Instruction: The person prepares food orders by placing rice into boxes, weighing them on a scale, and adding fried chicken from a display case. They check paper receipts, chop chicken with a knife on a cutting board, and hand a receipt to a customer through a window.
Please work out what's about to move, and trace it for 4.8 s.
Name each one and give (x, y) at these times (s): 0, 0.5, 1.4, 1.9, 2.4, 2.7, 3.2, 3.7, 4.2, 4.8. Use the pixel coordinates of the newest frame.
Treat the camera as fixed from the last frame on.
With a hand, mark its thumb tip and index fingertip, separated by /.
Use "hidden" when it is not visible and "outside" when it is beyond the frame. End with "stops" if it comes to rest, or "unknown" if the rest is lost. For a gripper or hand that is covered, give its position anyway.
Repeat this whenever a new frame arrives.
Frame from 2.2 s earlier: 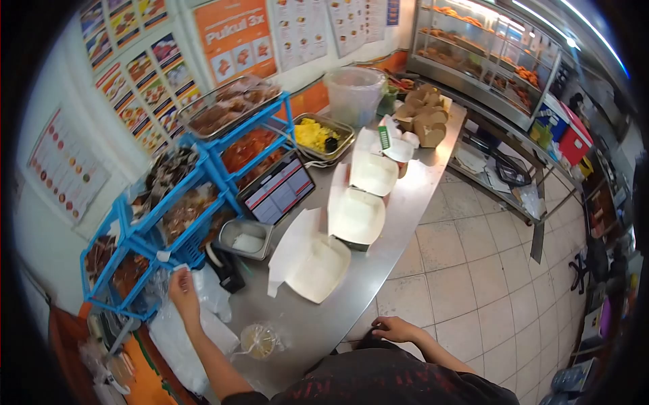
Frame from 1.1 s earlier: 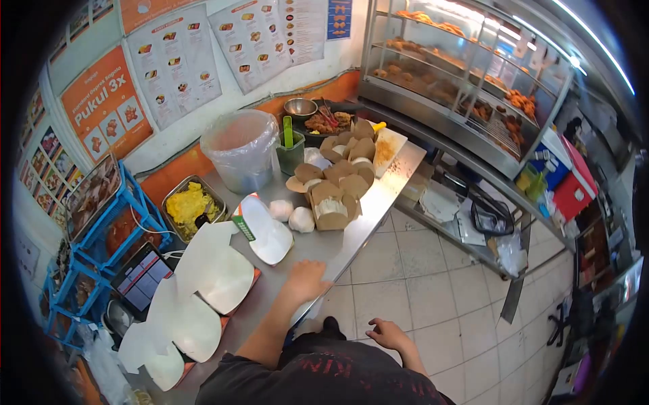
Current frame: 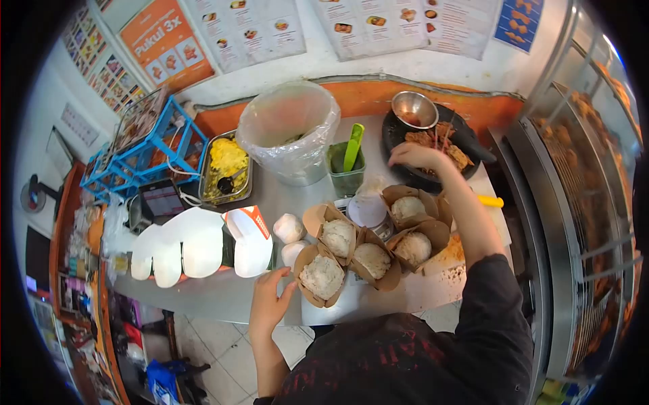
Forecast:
brown paper rice box: (320, 275) (326, 270) (298, 298) stops
brown paper rice box: (417, 246) (417, 246) (413, 249) (404, 260) stops
left hand: (294, 282)/(288, 269) (333, 282)/(325, 259) (322, 265)/(329, 258) (333, 255)/(339, 244) (384, 248)/(380, 240) (384, 277)/(393, 266) (366, 261)/(383, 256) (364, 268)/(366, 275) (400, 321)/(385, 318) (396, 295)/(393, 287)
right hand: (395, 159)/(391, 163) (412, 143)/(415, 135) (437, 225)/(438, 221) (444, 233)/(447, 228) (416, 277)/(413, 263) (389, 287)/(417, 235) (404, 285)/(400, 255) (397, 305)/(362, 306) (381, 347)/(346, 321) (387, 268)/(394, 233)

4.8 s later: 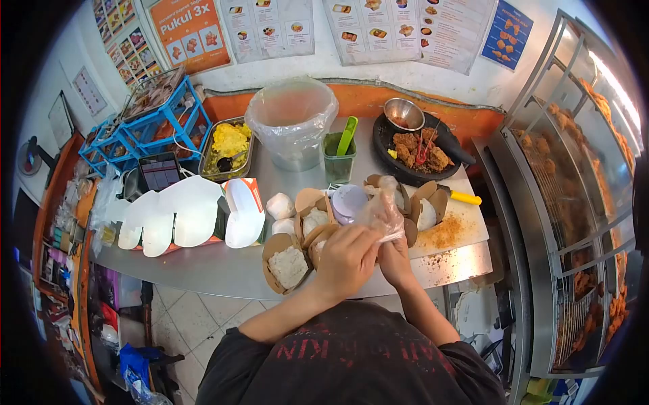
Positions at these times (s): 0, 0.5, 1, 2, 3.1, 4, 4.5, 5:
brown paper rice box: (386, 188) (386, 188) (386, 188) (386, 188) (390, 186) (395, 159) (385, 155) (356, 159)
small lavender digital scale: (349, 202) (349, 202) (349, 202) (349, 202) (352, 206) (360, 213) (357, 183) (355, 190)
left hand: (381, 243)/(379, 233) (398, 269)/(399, 266) (401, 272)/(400, 270) (385, 273)/(391, 259) (363, 190)/(347, 166) (353, 220)/(361, 189) (341, 185)/(354, 164) (342, 216)/(354, 200)
right hand: (373, 230)/(379, 201) (422, 214)/(376, 194) (405, 197)/(378, 171) (453, 187)/(405, 181) (397, 167)/(397, 166) (403, 143)/(407, 140) (389, 136)/(393, 133) (354, 140)/(353, 134)

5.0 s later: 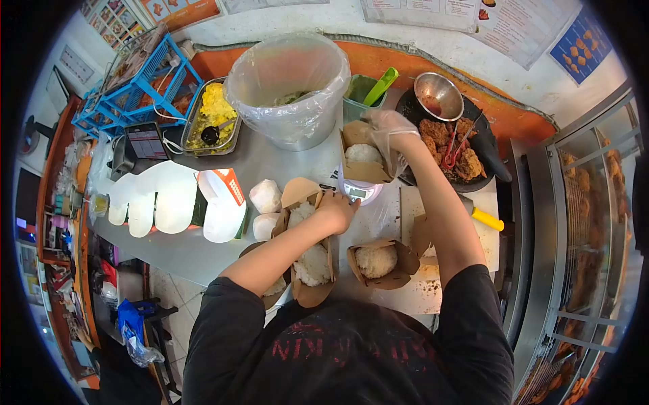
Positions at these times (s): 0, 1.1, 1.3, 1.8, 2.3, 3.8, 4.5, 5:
white paper receipt: (329, 182) (319, 169) (315, 171) (342, 269) (369, 342) (542, 360) (566, 328) (563, 332)
left hand: (337, 218)/(356, 198) (311, 164)/(308, 160) (305, 158)/(307, 138) (309, 263)/(298, 180) (349, 353)/(395, 321) (536, 370)/(557, 354) (561, 336)/(576, 325) (558, 339)/(573, 330)
right hand: (367, 126)/(367, 116) (459, 257)/(459, 242) (390, 257)/(398, 232) (344, 297)/(339, 286) (380, 354)/(395, 350) (547, 391)/(547, 392) unknown

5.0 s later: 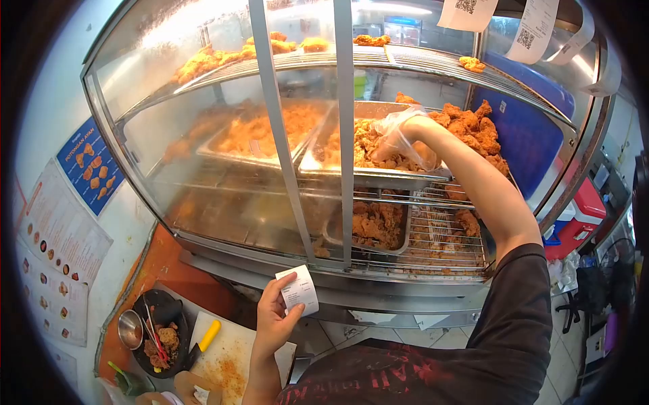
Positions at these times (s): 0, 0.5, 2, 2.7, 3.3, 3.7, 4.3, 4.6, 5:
white paper receipt: (298, 291) (302, 304) outside outside hidden hidden hidden hidden hidden
left hand: (302, 303)/(295, 273) (308, 316)/(301, 288) outside outside unknown
right hand: (383, 149)/(387, 137) (389, 141)/(383, 128) (141, 385)/(141, 379) outside/(156, 400) (165, 404)/(162, 400) unknown

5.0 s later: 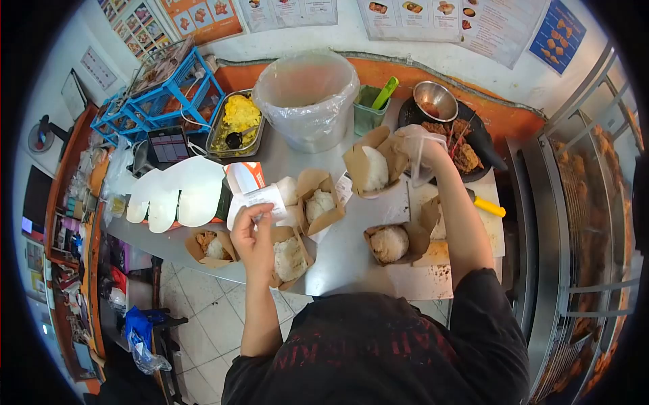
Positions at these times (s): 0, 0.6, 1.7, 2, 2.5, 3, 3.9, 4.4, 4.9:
white paper receipt: (264, 202) (258, 216) (314, 211) (457, 240) (565, 279) (559, 272) (476, 306) (304, 266) (230, 261)
left hand: (266, 212)/(269, 205) (258, 221)/(260, 216) (309, 216)/(313, 212) (450, 238)/(456, 237) (560, 282)/(563, 283) (555, 274)/(557, 276) (465, 306)/(470, 309) (295, 273)/(308, 271) (222, 271)/(228, 269)
right hand: (394, 143)/(392, 143) (399, 185)/(396, 182) (412, 211)/(405, 200) (616, 310)/(612, 308) unknown

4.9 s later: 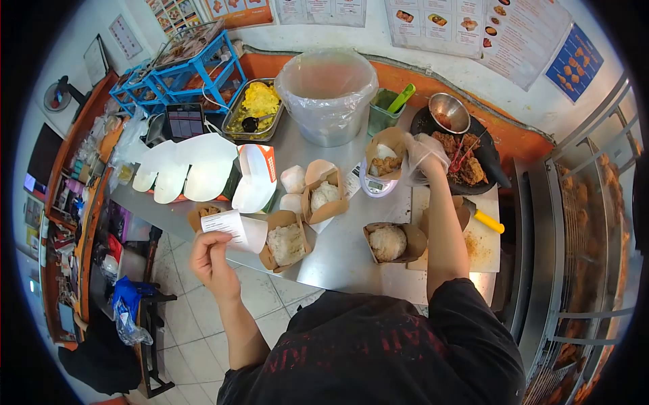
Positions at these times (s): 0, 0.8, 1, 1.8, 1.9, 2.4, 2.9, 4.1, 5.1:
white paper receipt: (233, 230) (254, 248) (262, 241) (253, 238) (257, 236) (273, 231) (272, 239) (316, 226) (152, 262)
left hand: (223, 238)/(229, 238) (250, 255)/(257, 255) (256, 249)/(264, 250) (251, 244)/(258, 245) (254, 242)/(261, 243) (268, 236)/(276, 239) (267, 244)/(275, 245) (307, 228)/(316, 230) (153, 259)/(155, 255)
right hand: (409, 131)/(417, 146) (408, 148)/(404, 146) (413, 146)/(413, 143) (385, 154)/(386, 148) (389, 148)/(387, 142) (406, 135)/(403, 138) (395, 138)/(392, 143) (454, 166)/(455, 162) (397, 166)/(397, 161)

